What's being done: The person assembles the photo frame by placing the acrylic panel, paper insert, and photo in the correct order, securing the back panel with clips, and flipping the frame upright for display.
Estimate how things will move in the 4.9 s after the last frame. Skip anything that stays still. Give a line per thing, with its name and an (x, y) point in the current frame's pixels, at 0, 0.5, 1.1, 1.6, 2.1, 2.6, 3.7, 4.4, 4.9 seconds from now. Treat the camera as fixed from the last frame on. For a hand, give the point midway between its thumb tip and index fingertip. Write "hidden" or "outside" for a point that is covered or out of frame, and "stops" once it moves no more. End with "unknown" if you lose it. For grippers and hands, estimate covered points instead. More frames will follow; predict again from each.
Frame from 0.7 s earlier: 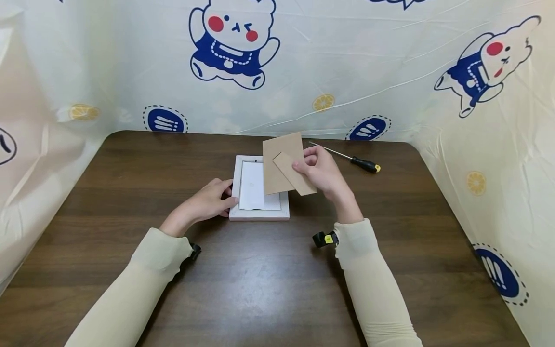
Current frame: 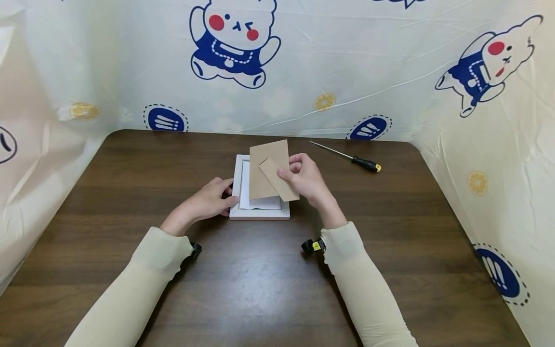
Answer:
brown cardboard back panel with stand: (270, 171) (267, 178) (262, 180) stops
right hand: (275, 166) (270, 173) (267, 176) stops

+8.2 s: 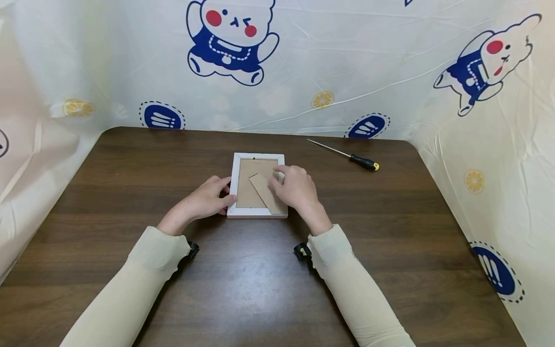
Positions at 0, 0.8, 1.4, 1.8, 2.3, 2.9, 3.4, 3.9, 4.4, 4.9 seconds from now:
black and yellow screwdriver: (348, 155) (348, 155) (347, 156) (347, 157) (341, 154) (307, 158) (303, 159) stops
right hand: (264, 174) (348, 153) (353, 161) (352, 162) (343, 161) (307, 162) (300, 159) (299, 161) stops

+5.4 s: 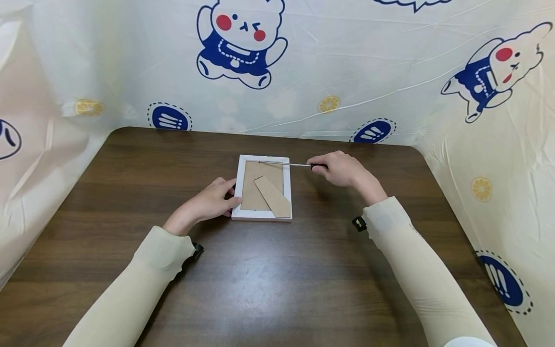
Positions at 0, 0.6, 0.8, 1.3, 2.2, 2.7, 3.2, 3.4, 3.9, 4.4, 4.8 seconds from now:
black and yellow screwdriver: (305, 166) (302, 167) (300, 168) (295, 173) (289, 185) (288, 187) (292, 181) (292, 177) (281, 164) (266, 163) (263, 161)
right hand: (302, 167) (298, 168) (296, 171) (293, 178) (297, 192) (292, 194) (292, 186) (289, 179) (277, 165) (265, 160) (255, 157)

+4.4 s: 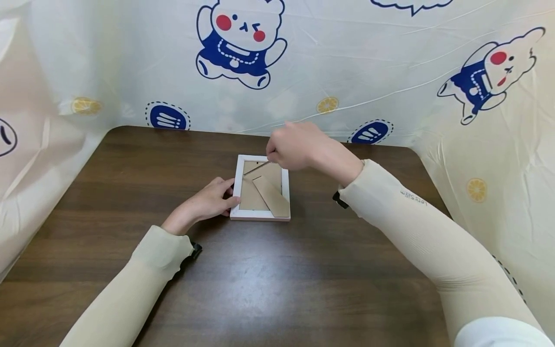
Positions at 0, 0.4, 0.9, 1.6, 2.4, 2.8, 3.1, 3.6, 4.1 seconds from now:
black and yellow screwdriver: (265, 163) (262, 161) (256, 162) (244, 163) (248, 160) (251, 158) (255, 159) (260, 159) (265, 159)
right hand: (265, 160) (254, 156) (255, 152) (228, 149) (238, 146) (248, 148) (254, 148) (257, 150) (263, 155)

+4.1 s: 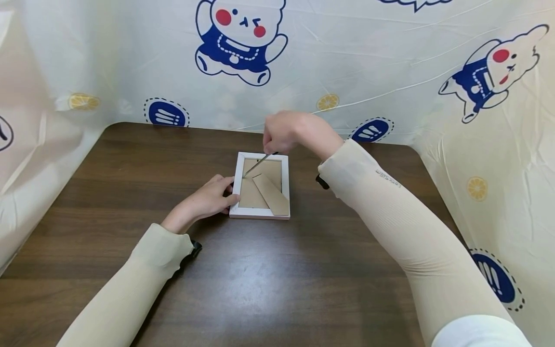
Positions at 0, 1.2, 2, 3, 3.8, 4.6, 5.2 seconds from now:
black and yellow screwdriver: (265, 157) (281, 165) (288, 172) stops
right hand: (263, 153) (277, 165) (286, 174) stops

